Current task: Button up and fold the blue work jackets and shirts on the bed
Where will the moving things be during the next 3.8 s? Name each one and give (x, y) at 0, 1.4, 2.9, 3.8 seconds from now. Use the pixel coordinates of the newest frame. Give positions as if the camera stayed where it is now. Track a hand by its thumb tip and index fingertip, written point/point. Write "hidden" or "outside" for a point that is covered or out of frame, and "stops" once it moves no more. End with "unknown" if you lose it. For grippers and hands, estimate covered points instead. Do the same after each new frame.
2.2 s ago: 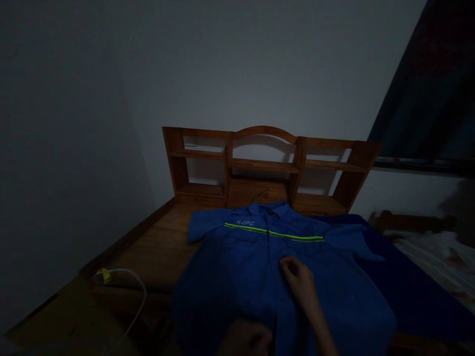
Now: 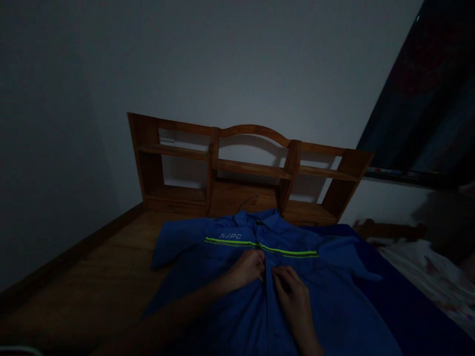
left hand: (262, 271)/(266, 269) (267, 270)/(262, 264) (269, 275)/(262, 265) (272, 273)/(262, 264)

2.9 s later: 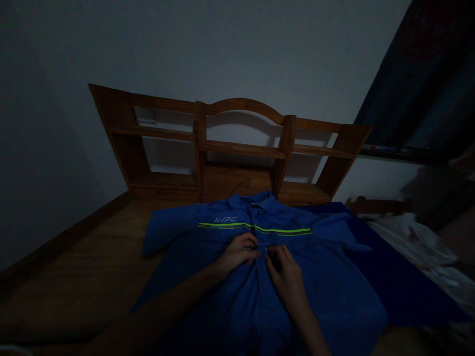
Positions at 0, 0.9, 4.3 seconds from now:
blue work shirt with neon green stripes: (260, 268) (259, 268) (246, 238)
left hand: (264, 255)/(257, 246) (267, 253)/(257, 245) (184, 205)/(187, 198)
right hand: (270, 258)/(268, 253) (268, 259)/(264, 252) (307, 224)/(309, 207)

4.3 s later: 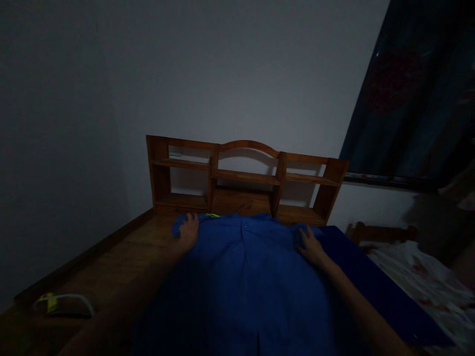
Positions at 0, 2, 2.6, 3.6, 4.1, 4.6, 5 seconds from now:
blue work shirt with neon green stripes: (245, 252) (247, 238) (248, 243) (248, 247) (247, 245) (247, 244) (246, 247)
left hand: (197, 221)/(199, 216) (201, 222)/(191, 212) (242, 239)/(243, 236) (248, 238)/(244, 239) (247, 237)/(244, 235) (246, 234)/(247, 234) (245, 238)/(243, 236)
right hand: (299, 243)/(301, 228) (295, 235)/(298, 224) (261, 236)/(253, 236) (257, 242)/(249, 240) (253, 235)/(250, 232) (250, 235)/(251, 233) (250, 240)/(248, 237)

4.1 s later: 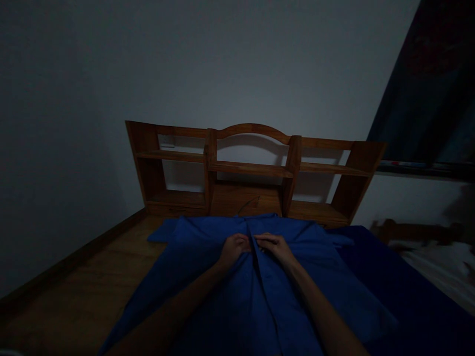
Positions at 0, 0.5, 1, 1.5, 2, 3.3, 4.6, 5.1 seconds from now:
blue work shirt with neon green stripes: (253, 253) (253, 252) (252, 256) (252, 257) (253, 257) (253, 256) (244, 249) (247, 242)
left hand: (252, 243)/(249, 240) (251, 239)/(253, 239) (250, 243)/(248, 241) (248, 245)/(246, 240) (256, 249)/(249, 239) (251, 247)/(251, 240) (244, 225)/(242, 225) (245, 245)/(247, 245)
right hand: (261, 241)/(256, 237) (257, 241)/(258, 238) (256, 246)/(255, 242) (254, 245)/(255, 242) (256, 241)/(256, 244) (259, 240)/(257, 243) (258, 267)/(252, 268) (257, 255)/(252, 253)

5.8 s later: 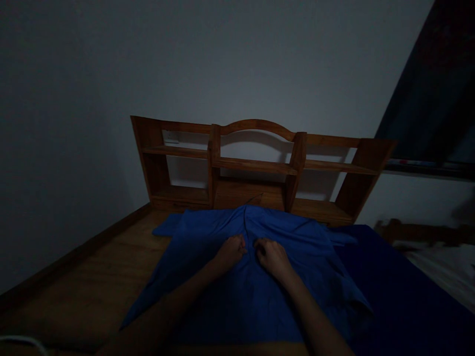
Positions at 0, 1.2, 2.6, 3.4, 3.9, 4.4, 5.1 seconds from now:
left hand: (244, 250)/(244, 248) (247, 247)/(246, 244) (251, 241)/(247, 242) (248, 246)/(244, 241) (248, 243)/(243, 239) (250, 243)/(245, 238) (252, 246)/(246, 237)
right hand: (261, 251)/(255, 247) (254, 243)/(255, 243) (254, 248)/(253, 243) (253, 247)/(253, 244) (252, 245)/(254, 241) (253, 246)/(255, 240) (255, 240)/(255, 240)

